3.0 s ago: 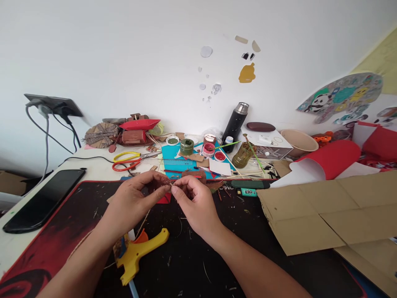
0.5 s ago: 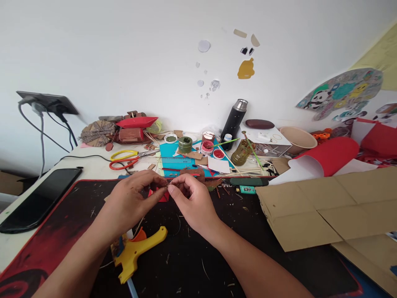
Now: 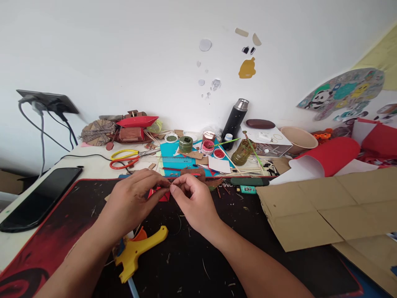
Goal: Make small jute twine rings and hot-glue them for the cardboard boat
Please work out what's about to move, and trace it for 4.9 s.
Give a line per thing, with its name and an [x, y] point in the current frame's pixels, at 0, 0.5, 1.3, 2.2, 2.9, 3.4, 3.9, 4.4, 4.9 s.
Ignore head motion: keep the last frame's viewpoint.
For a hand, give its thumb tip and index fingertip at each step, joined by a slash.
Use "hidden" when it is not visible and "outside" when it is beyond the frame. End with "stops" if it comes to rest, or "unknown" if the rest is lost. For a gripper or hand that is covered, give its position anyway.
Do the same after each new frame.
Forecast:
small jute twine ring: [170, 187] [171, 187] [167, 184] [166, 185] [162, 190] [168, 188] [201, 208] [197, 208] [189, 206]
left hand: [167, 185]/[169, 188] [169, 187]/[168, 188] [167, 180]/[161, 186] [167, 179]/[164, 183] [169, 179]/[159, 193] [160, 170]/[151, 177] [158, 173]/[152, 180] [149, 167]/[145, 170] [134, 160]/[128, 174]
right hand: [170, 187]/[171, 190] [170, 184]/[174, 189] [165, 186]/[169, 188] [167, 186]/[170, 191] [163, 189]/[166, 192] [168, 187]/[173, 193] [202, 206]/[204, 212] [199, 206]/[200, 212] [192, 204]/[192, 208]

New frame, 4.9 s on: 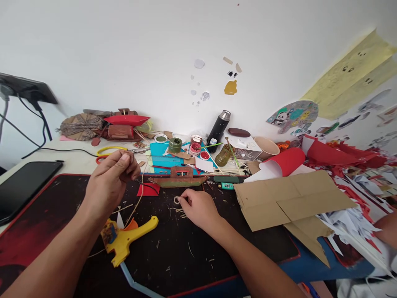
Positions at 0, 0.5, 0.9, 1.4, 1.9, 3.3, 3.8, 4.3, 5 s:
left hand: [138, 153]/[128, 166] [140, 152]/[128, 170] [142, 152]/[128, 172] [157, 164]/[140, 182] [172, 186]/[165, 189] [181, 160]/[176, 164] [183, 170]/[190, 163] [181, 175]/[182, 173] [185, 171]/[178, 175]
right hand: [180, 198]/[180, 202] [181, 197]/[181, 201] [188, 204]/[186, 207] [190, 197]/[191, 204] [171, 182]/[165, 190] [185, 157]/[173, 162] [187, 166]/[181, 171] [182, 172]/[183, 178] [184, 167]/[183, 179]

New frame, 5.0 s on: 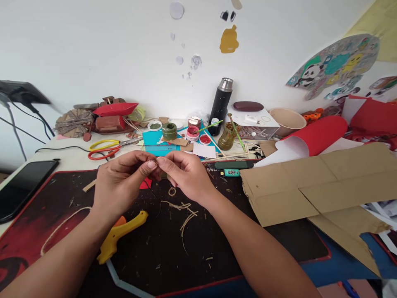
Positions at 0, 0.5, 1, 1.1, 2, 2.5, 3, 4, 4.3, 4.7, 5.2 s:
short piece of jute twine: [186, 221] [186, 221] [186, 221] [186, 221] [187, 222] [187, 220] [188, 213] [179, 213] [182, 206] [197, 200] [200, 194]
right hand: [150, 157]/[161, 172] [169, 142]/[184, 170] [158, 151]/[163, 169] [150, 161]/[153, 167] [191, 224]/[188, 221] [191, 219]/[192, 220] [190, 216]/[191, 219] [174, 215]/[185, 213] [176, 210]/[187, 210] [193, 205]/[202, 207] [196, 198]/[202, 201]

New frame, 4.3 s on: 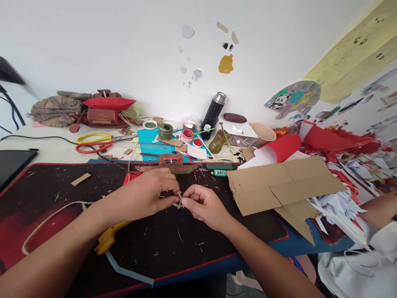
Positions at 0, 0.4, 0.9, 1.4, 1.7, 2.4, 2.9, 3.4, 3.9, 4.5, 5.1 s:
short piece of jute twine: [181, 199] [194, 193] [197, 188] [190, 188] [209, 177] [175, 164] [170, 156] [174, 164] [174, 161] [174, 162] [168, 172]
left hand: [179, 196]/[173, 204] [184, 198]/[188, 196] [178, 184]/[182, 186] [180, 190]/[176, 195] [175, 192]/[179, 202] [175, 179]/[172, 183] [165, 165]/[161, 176] [169, 173]/[160, 180] [170, 161]/[165, 169] [175, 156]/[164, 162] [169, 167]/[159, 175]
right hand: [178, 200]/[185, 202] [193, 196]/[197, 199] [195, 190]/[198, 194] [188, 192]/[190, 196] [207, 180]/[207, 184] [174, 169]/[176, 174] [170, 156]/[169, 159] [175, 159]/[174, 164] [177, 160]/[176, 165] [174, 162]/[174, 167] [164, 172]/[169, 177]

